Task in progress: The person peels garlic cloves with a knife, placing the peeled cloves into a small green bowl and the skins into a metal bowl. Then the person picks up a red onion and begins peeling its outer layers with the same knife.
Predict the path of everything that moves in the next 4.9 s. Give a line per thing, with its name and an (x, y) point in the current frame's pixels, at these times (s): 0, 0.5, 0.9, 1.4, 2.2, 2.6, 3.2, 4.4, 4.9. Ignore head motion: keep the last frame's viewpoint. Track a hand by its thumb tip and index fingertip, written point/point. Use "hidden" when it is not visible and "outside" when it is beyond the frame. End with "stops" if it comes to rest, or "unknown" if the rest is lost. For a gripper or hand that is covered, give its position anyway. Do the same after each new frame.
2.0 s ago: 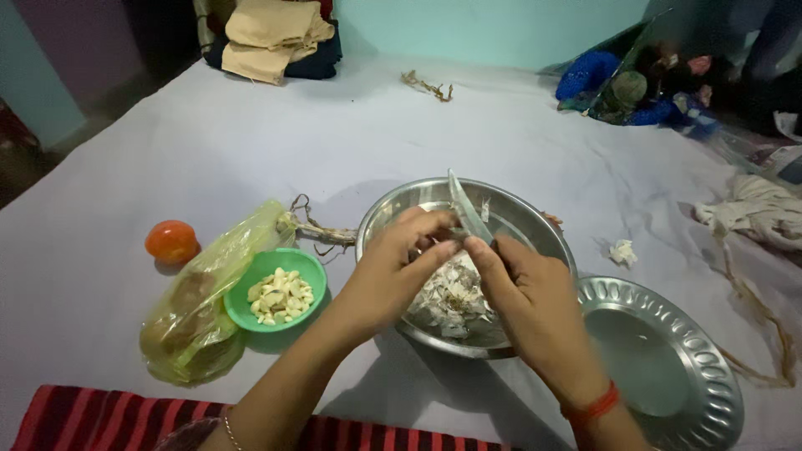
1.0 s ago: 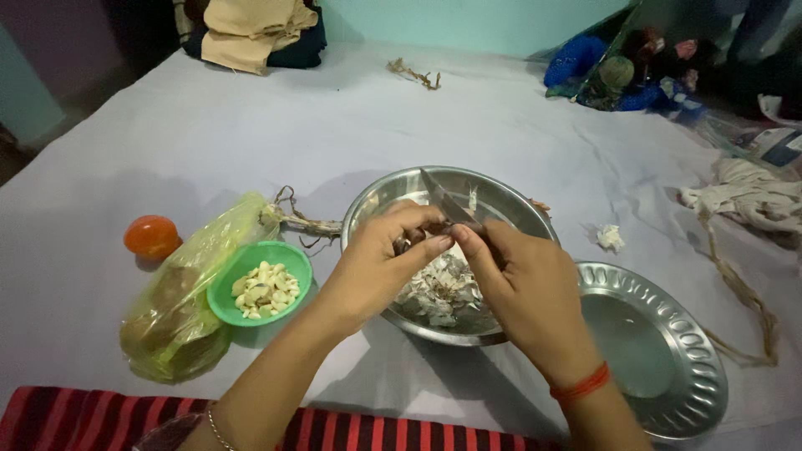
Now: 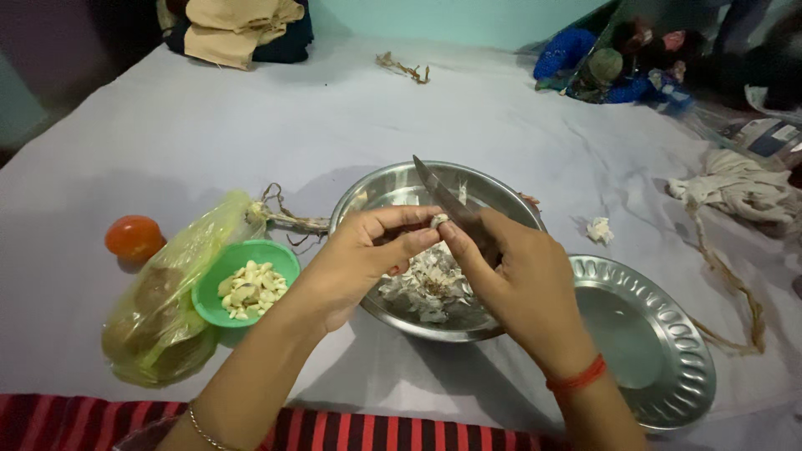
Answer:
red-handled knife: (461, 215) (463, 214) (462, 215) (460, 218) (474, 230) (475, 213) (466, 218) (481, 213) (488, 213)
garlic clove: (440, 222) (445, 225) (443, 225) (439, 227) (419, 199) (435, 216) (441, 224) (423, 213) (444, 230)
left hand: (433, 234)/(445, 218) (437, 239)/(448, 216) (440, 241)/(448, 213) (445, 245)/(442, 220) (411, 212)/(424, 194) (429, 228)/(452, 207) (428, 231)/(446, 220) (428, 228)/(427, 210) (440, 236)/(446, 223)
right hand: (446, 228)/(454, 225) (457, 229)/(488, 275) (457, 229)/(488, 274) (462, 227)/(482, 278) (470, 242)/(484, 245) (467, 224)/(473, 243) (453, 229)/(477, 265) (476, 240)/(473, 247) (461, 236)/(462, 244)

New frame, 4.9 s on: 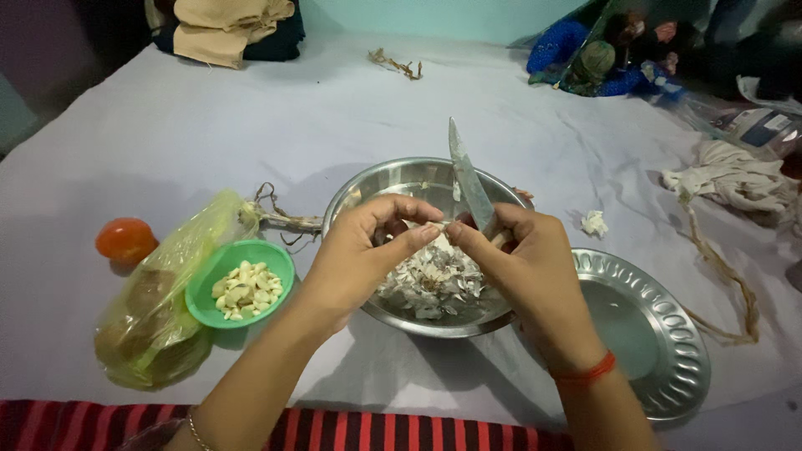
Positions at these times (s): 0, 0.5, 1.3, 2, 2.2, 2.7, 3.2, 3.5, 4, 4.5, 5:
red-handled knife: (481, 209) (485, 210) (479, 205) (481, 208) (478, 215) (460, 209) (457, 208) (457, 207) (471, 198) (480, 216) (480, 205)
garlic clove: (437, 227) (445, 233) (442, 224) (432, 221) (431, 225) (441, 222) (434, 221) (434, 220) (435, 208) (421, 207) (432, 219)
right hand: (455, 232)/(455, 241) (459, 238)/(456, 236) (457, 230)/(455, 237) (472, 228)/(488, 229) (467, 245)/(477, 232) (454, 223)/(464, 254) (450, 222)/(453, 232) (453, 223)/(487, 270) (474, 212)/(490, 263) (469, 238)/(482, 236) (455, 230)/(451, 230)

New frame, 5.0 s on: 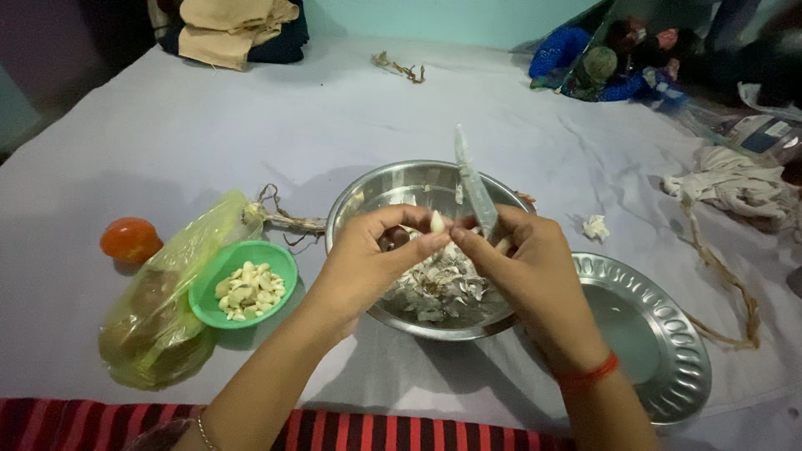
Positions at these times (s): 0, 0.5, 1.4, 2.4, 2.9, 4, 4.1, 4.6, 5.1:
red-handled knife: (484, 209) (492, 211) (475, 231) (469, 206) (455, 217) (457, 218) (458, 216) stops
garlic clove: (436, 223) (434, 227) (274, 254) hidden hidden hidden hidden hidden hidden
garlic clove: hidden hidden hidden (405, 230) (429, 240) (441, 232) (442, 230) (437, 226) (434, 227)
left hand: (440, 241)/(443, 234) (435, 243)/(428, 225) (267, 271)/(269, 253) (394, 222)/(405, 205) (418, 235)/(435, 226) (433, 236)/(444, 227) stops
right hand: (459, 234)/(454, 234) (471, 245)/(473, 235) (472, 259)/(479, 251) (490, 224)/(481, 204) (450, 243)/(461, 227) (458, 226)/(462, 264) (458, 226)/(468, 260) (455, 223)/(460, 260) (445, 227)/(468, 252)

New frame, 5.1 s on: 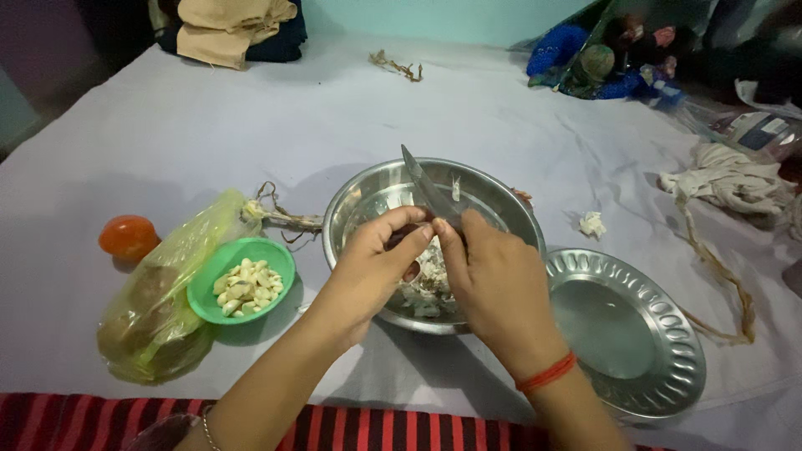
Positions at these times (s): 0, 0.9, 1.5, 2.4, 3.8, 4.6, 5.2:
garlic clove: (429, 223) (434, 216) (430, 217) (406, 214) (433, 220) (399, 198) (429, 220)
left hand: (430, 228)/(439, 223) (423, 223)/(439, 212) (426, 225)/(435, 210) (409, 228)/(417, 200) (421, 236)/(432, 214) (388, 199)/(397, 195) (415, 219)/(425, 215)
right hand: (439, 222)/(462, 247) (441, 222)/(463, 253) (443, 220)/(462, 243) (468, 212)/(479, 250) (439, 227)/(445, 229) (455, 236)/(471, 240) (438, 232)/(451, 220)

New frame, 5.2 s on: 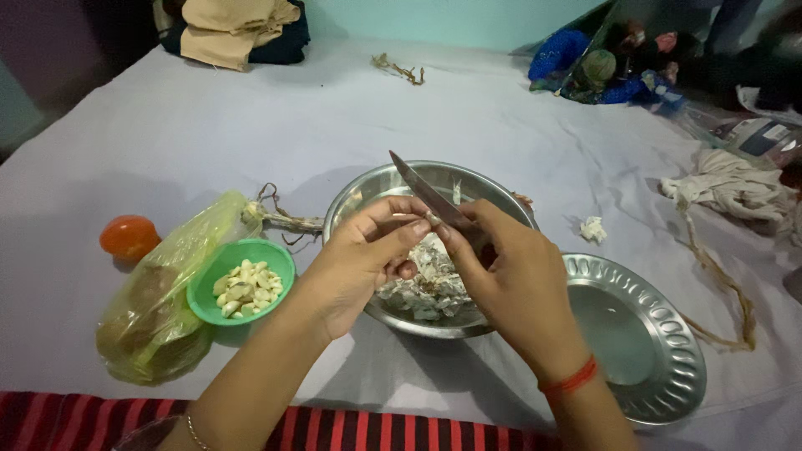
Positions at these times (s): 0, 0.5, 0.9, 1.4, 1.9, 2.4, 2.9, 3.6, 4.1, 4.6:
red-handled knife: (450, 214) (452, 215) (455, 210) (446, 214) (449, 213) (448, 214) (460, 210) (473, 212) (468, 211) (463, 218)
garlic clove: (432, 220) (434, 226) (429, 227) (431, 228) (428, 227) (428, 229) (439, 228) (415, 208) (415, 225) hidden
left hand: (419, 219)/(429, 215) (420, 230)/(434, 219) (422, 232)/(430, 209) (425, 235)/(430, 211) (424, 234)/(434, 210) (425, 232)/(435, 216) (439, 238)/(449, 226) (414, 221)/(435, 213) (413, 230)/(440, 217) (421, 229)/(451, 224)
right hand: (442, 233)/(455, 221) (443, 232)/(459, 234) (448, 228)/(463, 244) (439, 231)/(465, 242) (441, 230)/(463, 253) (440, 229)/(465, 248) (459, 225)/(464, 262) (466, 240)/(484, 249) (450, 233)/(463, 237) (441, 239)/(455, 225)

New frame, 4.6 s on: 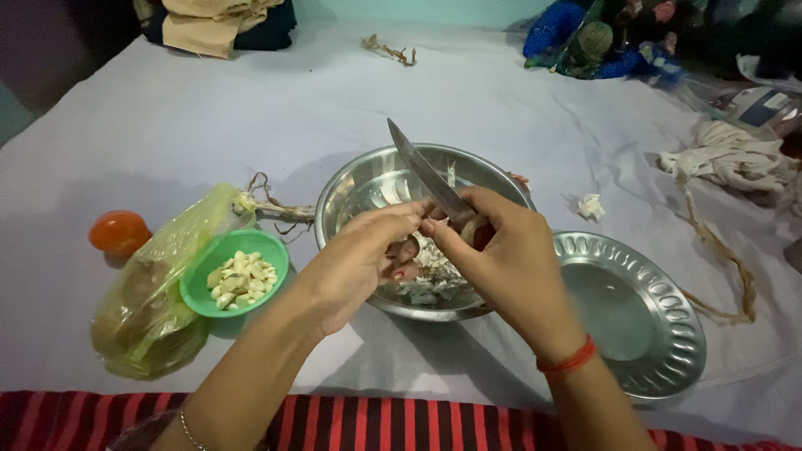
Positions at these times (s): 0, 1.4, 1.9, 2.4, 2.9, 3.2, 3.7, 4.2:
red-handled knife: (454, 204) (450, 190) (456, 180) (456, 191) (449, 190) (446, 187) (466, 182) (453, 212)
garlic clove: hidden (429, 202) (416, 199) (424, 200) (432, 210) (432, 212) (324, 204) hidden
left hand: (412, 217)/(443, 211) (420, 213)/(430, 184) (416, 211)/(430, 189) (415, 216)/(432, 194) (425, 222)/(443, 208) (430, 218)/(446, 202) (329, 224)/(335, 220) (336, 208)/(342, 181)
right hand: (431, 226)/(446, 212) (445, 204)/(441, 218) (456, 202)/(453, 234) (455, 212)/(459, 227) (446, 205)/(464, 252) (452, 206)/(472, 253) (466, 194)/(479, 247) (457, 243)/(466, 242)

